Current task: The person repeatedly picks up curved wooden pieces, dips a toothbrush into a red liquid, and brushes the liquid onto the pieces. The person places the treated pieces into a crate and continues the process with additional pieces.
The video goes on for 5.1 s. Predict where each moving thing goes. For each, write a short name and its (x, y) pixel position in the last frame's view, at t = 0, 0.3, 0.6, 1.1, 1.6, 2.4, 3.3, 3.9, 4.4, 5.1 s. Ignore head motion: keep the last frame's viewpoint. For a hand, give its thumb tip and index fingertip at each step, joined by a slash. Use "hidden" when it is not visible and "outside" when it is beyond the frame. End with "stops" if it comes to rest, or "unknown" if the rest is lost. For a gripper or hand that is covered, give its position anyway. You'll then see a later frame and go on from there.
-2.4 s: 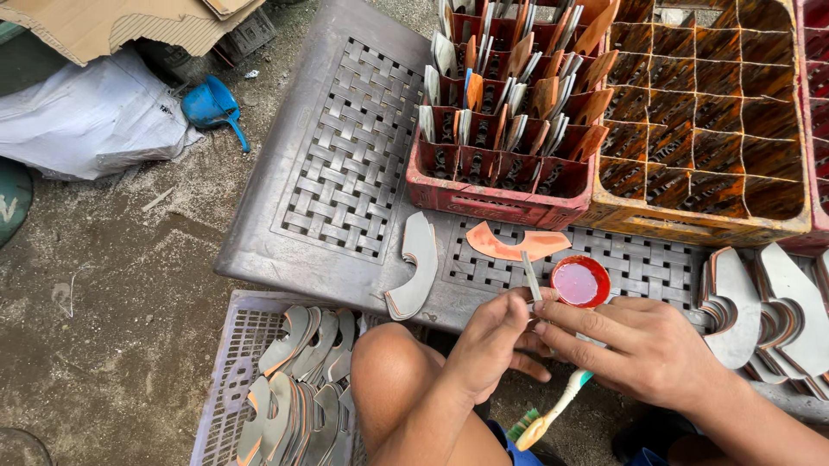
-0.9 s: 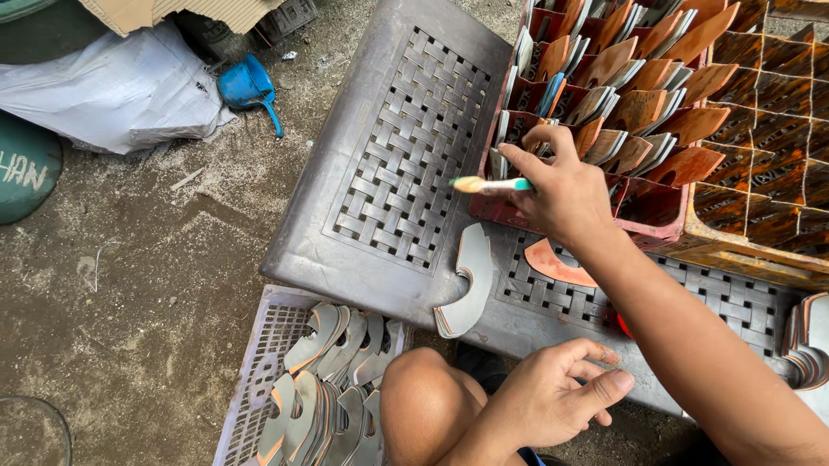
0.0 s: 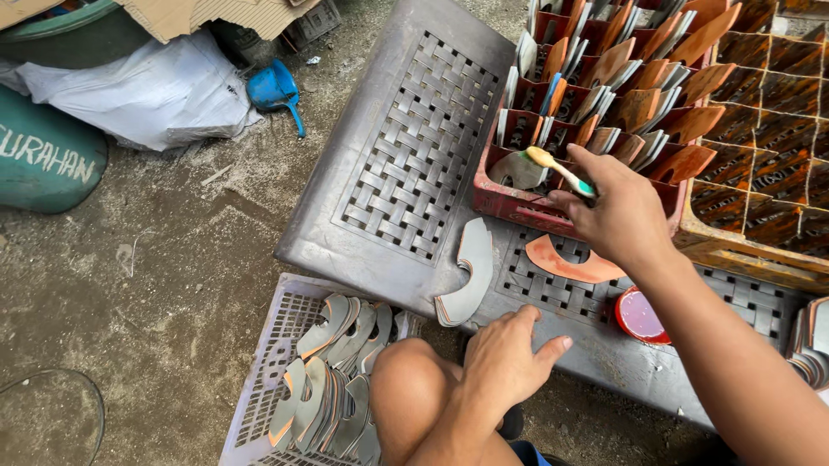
green and white toothbrush: (570, 177) (542, 181) (534, 170) (532, 162) (548, 156) (534, 180) (607, 226) (710, 321) (676, 322) (669, 348)
bunch of grey curved pieces: (521, 170) (510, 169) (501, 169) (507, 166) (507, 161) (523, 164) stops
orange curved piece: (567, 267) (567, 267) (567, 267) (567, 267) (567, 267) (567, 267) (567, 267) (585, 258) (578, 293) (617, 339)
left hand: (567, 341)/(535, 319) (573, 347)/(538, 324) (572, 353)/(537, 329) (574, 353)/(538, 333) (573, 354)/(537, 336) (575, 358)/(539, 339) (516, 307)/(493, 291) (544, 265)/(549, 242) (549, 329)/(542, 319) (593, 346)/(587, 363)
right hand: (554, 197)/(570, 145) (525, 189)/(531, 154) (511, 182)/(513, 138) (510, 173)/(508, 137) (522, 169)/(522, 133) (521, 188)/(533, 145) (589, 233)/(604, 175) (726, 349)/(726, 326) (710, 338)/(691, 328) (690, 363)/(688, 344)

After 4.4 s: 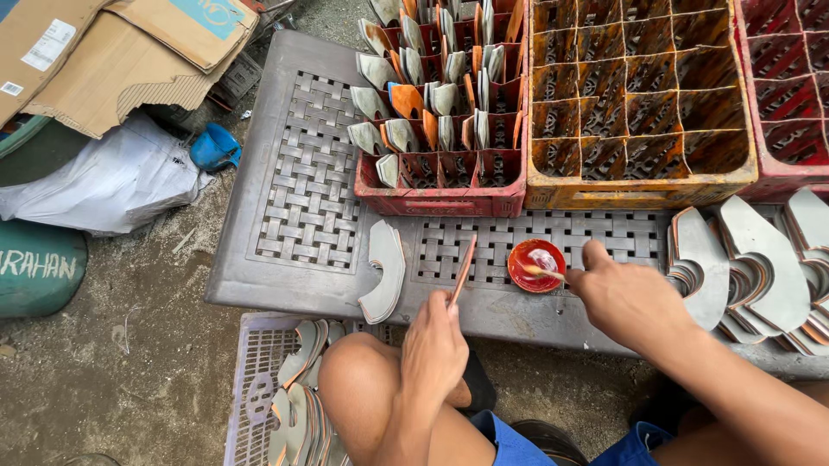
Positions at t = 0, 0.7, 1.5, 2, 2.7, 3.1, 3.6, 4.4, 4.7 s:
green and white toothbrush: (560, 276) (554, 301) (641, 256) (533, 287) (562, 266) (598, 232) (556, 303) (529, 339) (554, 315)
orange curved piece: (462, 272) (490, 305) (439, 274) (496, 276) (504, 264) (509, 261) (497, 264) (515, 279) (517, 280)
left hand: (452, 310)/(448, 303) (481, 317)/(485, 332) (430, 307)/(441, 306) (485, 312)/(498, 305) (489, 315)/(499, 305) (485, 316)/(498, 309) (479, 311)/(491, 309) (446, 346)/(493, 321) (445, 347)/(492, 320)
right hand: (586, 283)/(575, 277) (569, 311)/(572, 293) (653, 277)/(638, 261) (566, 319)/(542, 280) (577, 289)/(571, 253) (616, 267)/(609, 234) (601, 323)/(564, 286) (584, 346)/(541, 316) (598, 334)/(560, 304)

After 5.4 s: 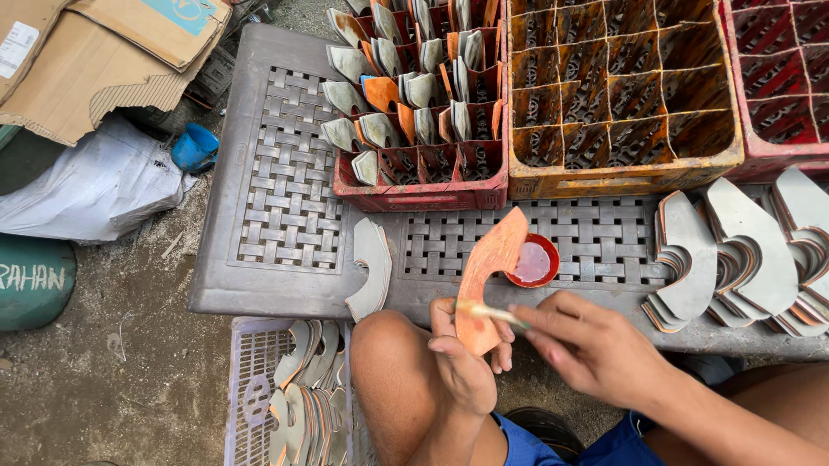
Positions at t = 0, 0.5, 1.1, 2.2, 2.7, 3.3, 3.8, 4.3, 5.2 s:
green and white toothbrush: (513, 318) (563, 240) (624, 224) (561, 267) (589, 270) (588, 256) (543, 295) (561, 275) (583, 313)
orange curved piece: (481, 272) (476, 267) (553, 253) (538, 251) (542, 251) (526, 245) (526, 248) (521, 247) (551, 287)
left hand: (428, 344)/(473, 313) (435, 328)/(471, 310) (538, 306)/(505, 274) (529, 302)/(504, 277) (528, 304)/(503, 278) (535, 316)/(487, 274) (534, 309)/(475, 237) (529, 304)/(456, 231) (548, 335)/(501, 230)
right hand: (547, 337)/(519, 300) (571, 271)/(564, 233) (662, 256)/(642, 222) (603, 289)/(579, 254) (642, 288)/(608, 255) (621, 286)/(593, 253) (597, 319)/(558, 282) (592, 305)/(561, 273) (584, 322)/(552, 258)

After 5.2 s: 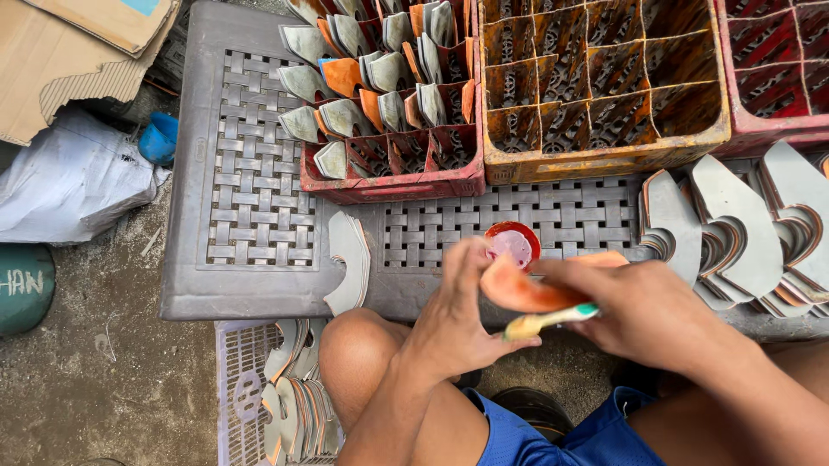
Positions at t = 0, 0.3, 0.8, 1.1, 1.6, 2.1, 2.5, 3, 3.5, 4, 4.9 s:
green and white toothbrush: (565, 315) (610, 257) (525, 265) (540, 256) (534, 298) (585, 254) (542, 279) (566, 241) (551, 239) (566, 272) (595, 244)
orange curved piece: (531, 290) (533, 261) (378, 233) (397, 229) (401, 232) (486, 294) (492, 312) (484, 300) (482, 296) (511, 277) (517, 277)
left hand: (530, 339)/(476, 233) (574, 350)/(554, 268) (419, 259)/(396, 231) (438, 268)/(417, 236) (440, 269)/(420, 237) (485, 345)/(504, 302) (494, 370)/(513, 322) (505, 364)/(508, 312) (514, 363)/(515, 311) (484, 313)/(487, 276) (476, 318)/(487, 282)
right hand: (566, 324)/(532, 259) (541, 306)/(547, 223) (541, 281)/(548, 264) (556, 272)/(565, 261) (547, 303)/(548, 286) (614, 279)/(592, 256) (574, 279)/(558, 254) (570, 272)/(566, 249) (561, 267)/(558, 241) (593, 288)/(583, 264) (616, 269)/(610, 247)

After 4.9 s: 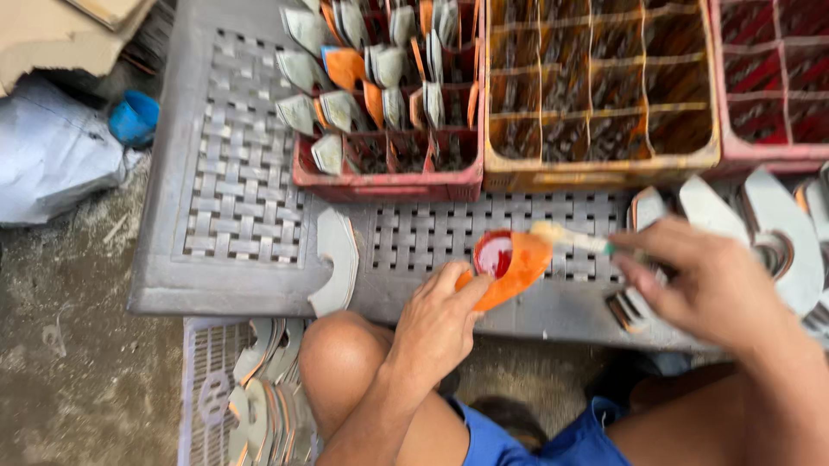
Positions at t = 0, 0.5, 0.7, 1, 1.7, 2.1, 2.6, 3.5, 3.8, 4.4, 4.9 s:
green and white toothbrush: (598, 245) (600, 233) (581, 258) (628, 224) (429, 283) (271, 176) (266, 170) (243, 172) (497, 240) (639, 242) (621, 239)
orange curved piece: (516, 274) (510, 261) (509, 265) (509, 251) (394, 197) (293, 149) hidden hidden (314, 139) stops
left hand: (474, 315)/(488, 279) (473, 306)/(480, 269) (470, 305)/(482, 268) (491, 306)/(487, 266) (366, 285)/(421, 269) (393, 313)/(422, 302) (394, 330)/(419, 310) (370, 300)/(355, 288) (358, 289)/(329, 280) (355, 280)/(333, 267) (338, 277)/(323, 267)
right hand: (620, 270)/(613, 248) (616, 256)/(616, 232) (611, 260)/(601, 238) (617, 251)/(616, 198) (413, 267)/(378, 223) (291, 182)/(250, 156) (285, 186)/(260, 137) (268, 192)/(197, 130) (482, 253)/(461, 199) (618, 258)/(622, 222) (607, 262)/(610, 230)

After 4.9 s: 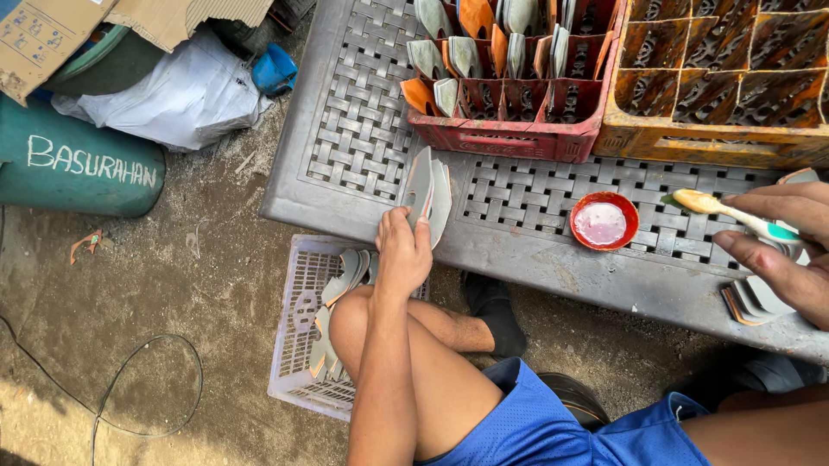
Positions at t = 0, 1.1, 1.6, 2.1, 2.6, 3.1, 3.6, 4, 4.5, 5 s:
green and white toothbrush: (751, 221) (704, 223) (775, 186) (779, 189) (716, 238) (754, 210) (632, 223) (637, 225) (636, 242) (625, 269)
bunch of grey curved pieces: (420, 194) (639, 261) (563, 250) (603, 259) (657, 272) (657, 270) (513, 182) (530, 188) (529, 188) (521, 185)
orange curved piece: hidden (594, 253) (683, 246) (695, 252) (721, 220) stops
left hand: (423, 218)/(410, 207) (580, 286)/(580, 282) (559, 274)/(545, 269) (578, 288)/(584, 287) (642, 322)/(634, 295) (642, 308)/(622, 300) (513, 205)/(512, 227) (526, 213)/(526, 237) (522, 215)/(523, 240) (511, 214)/(521, 238)
right hand: (726, 244)/(738, 211) (680, 232)/(645, 263) (724, 215)/(750, 193) (734, 219)/(755, 193) (660, 261)/(663, 211) (707, 222)/(708, 181) (677, 247)/(655, 226) (670, 237)/(670, 229) (653, 272)/(654, 243) (658, 273)/(638, 278)

